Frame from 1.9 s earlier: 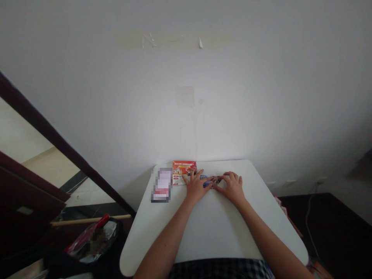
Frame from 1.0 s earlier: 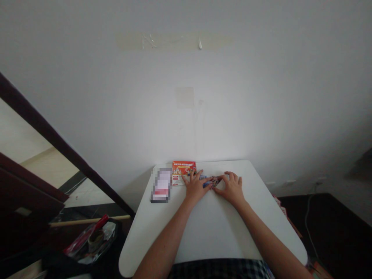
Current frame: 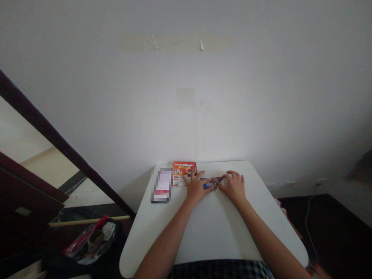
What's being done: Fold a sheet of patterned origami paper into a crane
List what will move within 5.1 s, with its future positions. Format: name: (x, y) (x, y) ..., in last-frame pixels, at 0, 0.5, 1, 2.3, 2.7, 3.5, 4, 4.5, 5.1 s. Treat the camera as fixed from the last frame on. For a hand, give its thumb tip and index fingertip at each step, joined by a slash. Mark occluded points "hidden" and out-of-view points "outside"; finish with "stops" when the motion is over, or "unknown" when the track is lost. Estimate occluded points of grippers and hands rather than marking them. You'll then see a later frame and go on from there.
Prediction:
right hand: (220, 183)/(223, 179) (224, 177)/(225, 175) (226, 175)/(226, 175) (222, 181)/(221, 182) (220, 186)/(218, 186) (219, 187)/(218, 187) (218, 189)/(217, 188) (218, 189)/(217, 189) (221, 182)/(221, 183)

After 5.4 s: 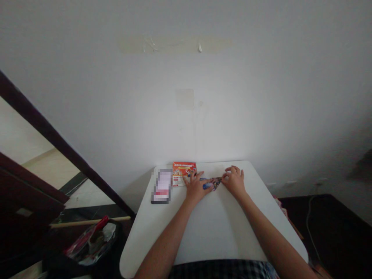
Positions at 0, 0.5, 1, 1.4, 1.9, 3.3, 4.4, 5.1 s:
right hand: (223, 178)/(223, 180) (227, 175)/(226, 177) (224, 179)/(221, 176) (221, 184)/(216, 179) (221, 185)/(217, 179) (221, 184)/(218, 182) (218, 188)/(214, 183) (217, 193)/(214, 184)

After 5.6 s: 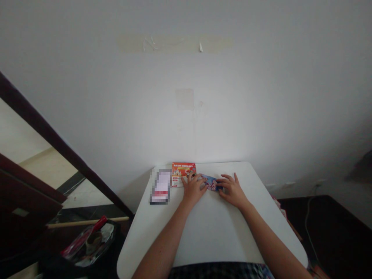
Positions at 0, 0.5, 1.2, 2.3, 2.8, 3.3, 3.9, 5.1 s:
right hand: (220, 191)/(215, 186) (220, 189)/(217, 185) (220, 186)/(218, 184) (216, 180)/(215, 180) (215, 179)/(215, 180) (215, 179)/(215, 180) (217, 177)/(217, 179) (217, 178)/(218, 178)

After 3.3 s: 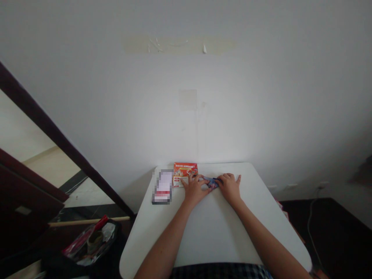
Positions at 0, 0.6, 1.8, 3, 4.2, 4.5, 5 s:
right hand: (217, 180)/(217, 180) (219, 178)/(218, 179) (219, 179)/(220, 179) (219, 178)/(220, 178) (223, 183)/(222, 182) (225, 182)/(224, 181) (229, 179)/(228, 179)

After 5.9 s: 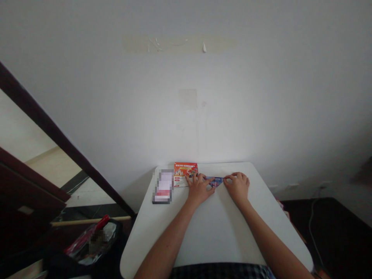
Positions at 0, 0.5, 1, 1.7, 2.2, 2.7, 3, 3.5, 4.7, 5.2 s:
right hand: (226, 179)/(227, 179) (225, 180)/(224, 179) (223, 182)/(223, 179) (220, 185)/(223, 179) (217, 187)/(224, 178) (221, 184)/(224, 179) (218, 186)/(225, 178) (220, 185)/(223, 180) (228, 176)/(228, 176) (227, 177)/(226, 177)

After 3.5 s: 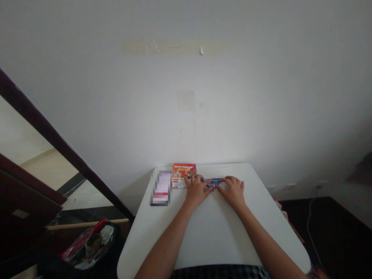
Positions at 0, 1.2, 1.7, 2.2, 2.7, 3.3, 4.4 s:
right hand: (218, 186)/(221, 181) (226, 177)/(226, 177) (225, 178)/(224, 178) (223, 180)/(224, 179) (218, 186)/(223, 177) (216, 190)/(222, 181) (224, 179)/(224, 178)

